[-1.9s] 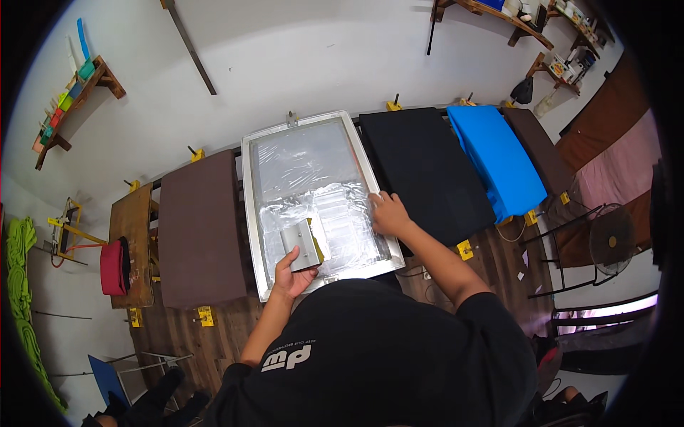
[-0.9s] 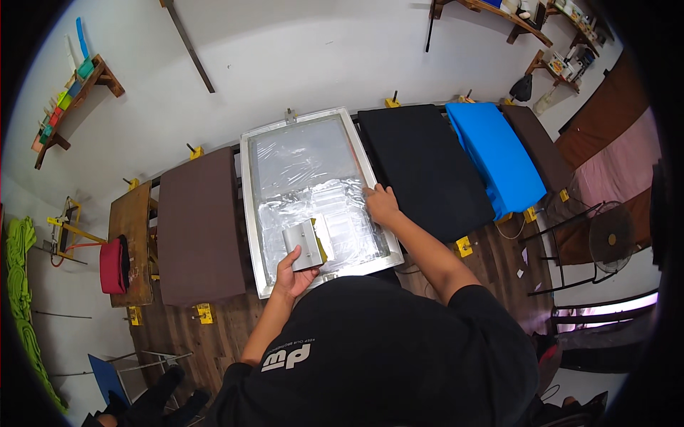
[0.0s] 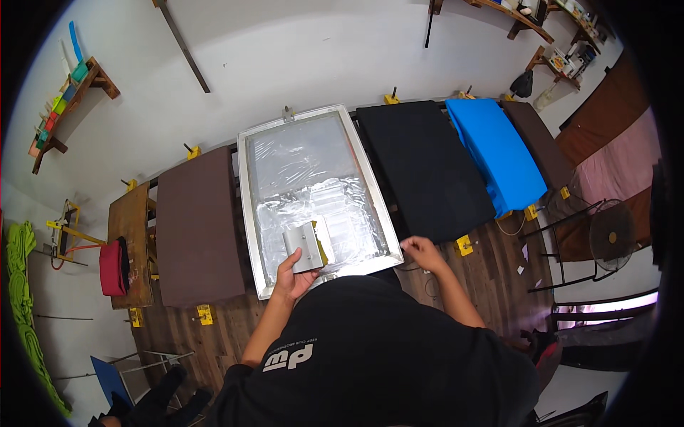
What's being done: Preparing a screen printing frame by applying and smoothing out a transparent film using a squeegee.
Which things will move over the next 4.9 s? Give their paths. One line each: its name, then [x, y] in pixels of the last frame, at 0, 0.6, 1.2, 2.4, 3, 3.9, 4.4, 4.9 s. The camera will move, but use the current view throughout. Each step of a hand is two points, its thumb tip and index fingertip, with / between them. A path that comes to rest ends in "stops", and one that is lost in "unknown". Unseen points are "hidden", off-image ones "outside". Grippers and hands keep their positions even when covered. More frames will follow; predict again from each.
metal-handled squeegee: [306, 246] [308, 244] [292, 240] [276, 243] [276, 247] [287, 239] [292, 241] [311, 234]
left hand: [296, 248]/[312, 242] [299, 245]/[310, 241] [281, 238]/[299, 247] [292, 248]/[287, 252] [283, 245]/[286, 250] [274, 231]/[290, 248] [279, 233]/[295, 250] [300, 229]/[311, 226]
right hand: [404, 245]/[403, 246] [423, 305]/[429, 306] [395, 262]/[393, 258] [404, 263]/[405, 264] [408, 253]/[413, 263] [404, 252]/[410, 259] [399, 260]/[402, 246] [404, 254]/[407, 252]

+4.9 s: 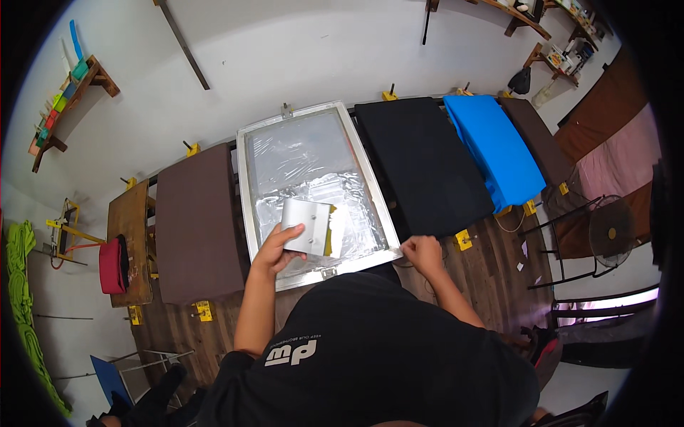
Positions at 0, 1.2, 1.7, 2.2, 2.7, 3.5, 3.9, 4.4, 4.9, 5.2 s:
metal-handled squeegee: [310, 227] [329, 219] [329, 223] [332, 236] [338, 252] [329, 219] [334, 235] [333, 231] [328, 217] [336, 250]
left hand: [299, 222]/[310, 219] [328, 227]/[321, 223] [327, 233]/[322, 228] [326, 244]/[323, 241] [332, 256]/[329, 252] [324, 227]/[323, 222] [327, 242]/[324, 237] [331, 240]/[324, 233] [326, 227]/[321, 223] [331, 251]/[327, 247]
right hand: [403, 248]/[406, 246] [340, 221]/[339, 217] [342, 228]/[337, 221] [344, 239]/[340, 234] [349, 253]/[344, 247] [340, 223]/[336, 218] [346, 238]/[341, 233] [343, 236]/[340, 230] [336, 224]/[336, 218] [346, 250]/[343, 245]

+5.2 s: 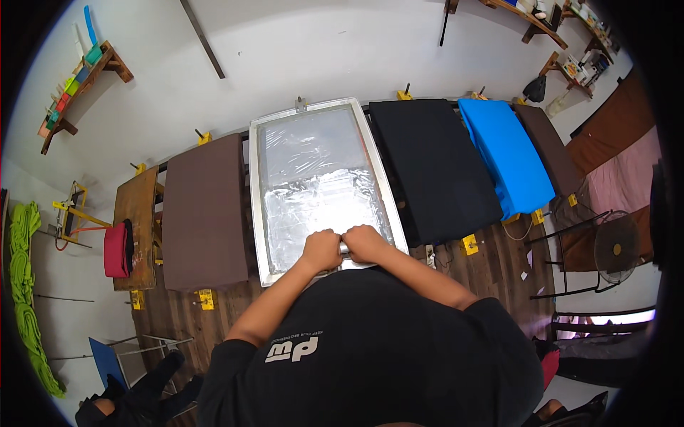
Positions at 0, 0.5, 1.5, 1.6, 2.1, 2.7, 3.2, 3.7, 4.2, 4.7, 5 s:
metal-handled squeegee: [343, 247] [337, 215] [343, 238] [338, 217] [347, 251] [346, 258] [343, 240] [341, 224] [327, 223] [310, 210] [323, 215]
left hand: [338, 247]/[334, 243] [331, 224]/[328, 219] [337, 246]/[334, 243] [335, 228]/[332, 224] [340, 257]/[336, 251] [339, 260]/[337, 254] [336, 240]/[337, 236] [334, 230]/[335, 222] [329, 233]/[322, 232] [293, 215]/[315, 221] [304, 221]/[331, 227]
right hand: [353, 247]/[351, 242] [347, 221]/[345, 217] [355, 241]/[351, 236] [349, 223]/[347, 218] [358, 252]/[355, 246] [355, 256]/[352, 250] [351, 235]/[349, 233] [350, 225]/[346, 222] [355, 232]/[355, 203] [374, 249]/[386, 217] [341, 264]/[363, 231]

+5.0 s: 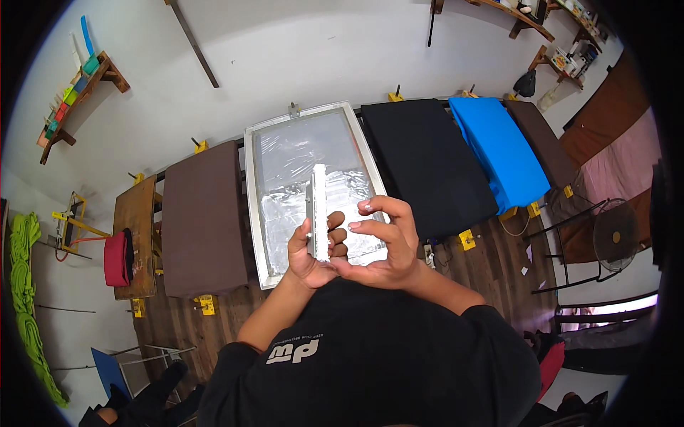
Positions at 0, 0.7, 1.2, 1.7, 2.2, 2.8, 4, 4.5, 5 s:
metal-handled squeegee: [317, 212] [319, 222] [317, 226] [318, 227] [316, 223] [316, 222] [313, 221] [313, 222] [271, 201]
left hand: [299, 219]/[325, 224] [298, 221]/[337, 220] [305, 220]/[333, 214] [305, 223]/[337, 213] [304, 221]/[334, 211] [304, 220]/[333, 210] [303, 221]/[332, 209] [305, 216]/[329, 207] [259, 212]/[279, 204]
right hand: [336, 258]/[354, 222] [326, 256]/[343, 231] [327, 259]/[340, 237] [329, 261]/[341, 239] [330, 262]/[346, 234] [331, 263]/[346, 239] [329, 262]/[350, 241] [330, 263]/[348, 251] [362, 250]/[360, 182]

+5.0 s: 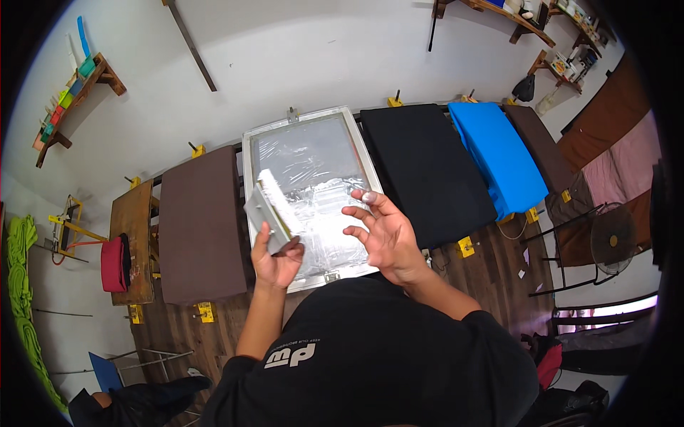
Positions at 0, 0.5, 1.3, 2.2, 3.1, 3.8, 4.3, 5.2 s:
metal-handled squeegee: [271, 212] [228, 218] [242, 222] [249, 224] [308, 247] [314, 247] [323, 237] [346, 246]
left hand: [259, 224]/[279, 216] [225, 226]/[227, 216] [240, 228]/[239, 222] [249, 230]/[246, 226] [310, 255]/[294, 257] [316, 257]/[300, 257] [325, 246]/[312, 241] [334, 255]/[334, 244]
right hand: [366, 266]/[363, 196] [304, 252]/[299, 230] [282, 250]/[286, 230] [308, 207]/[297, 210] [361, 209]/[348, 202] [362, 209]/[363, 188] [373, 211]/[366, 210] [353, 251]/[349, 235]

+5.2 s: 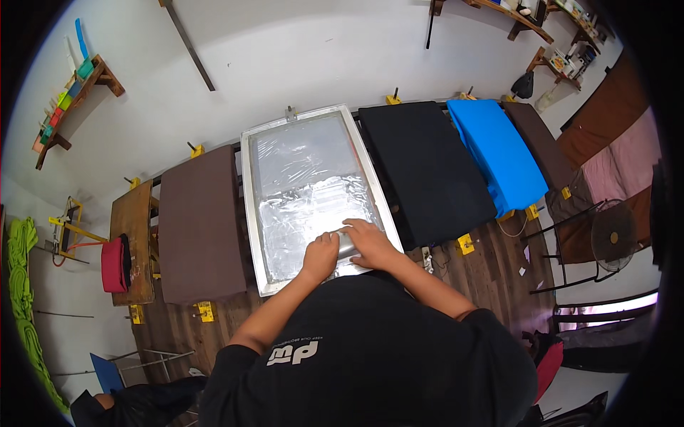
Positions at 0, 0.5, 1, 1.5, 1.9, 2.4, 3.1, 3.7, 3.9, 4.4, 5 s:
metal-handled squeegee: [344, 243] [337, 253] [336, 253] [338, 253] [331, 217] [336, 244] [333, 230] [336, 241] [331, 222] [329, 220] [335, 235]
left hand: [333, 252]/[332, 242] [334, 256]/[331, 245] [332, 253]/[329, 246] [335, 254]/[331, 247] [327, 224]/[324, 221] [337, 254]/[328, 248] [329, 238]/[326, 233] [331, 248]/[326, 243] [327, 230]/[325, 224] [327, 230]/[325, 225] [332, 244]/[327, 237]
right hand: [352, 248]/[347, 233] [345, 247]/[342, 243] [344, 248]/[340, 244] [344, 247]/[341, 244] [341, 223]/[339, 219] [347, 251]/[346, 245] [344, 235]/[341, 230] [346, 244]/[343, 240] [341, 227]/[338, 222] [339, 226]/[338, 222] [343, 242]/[341, 235]

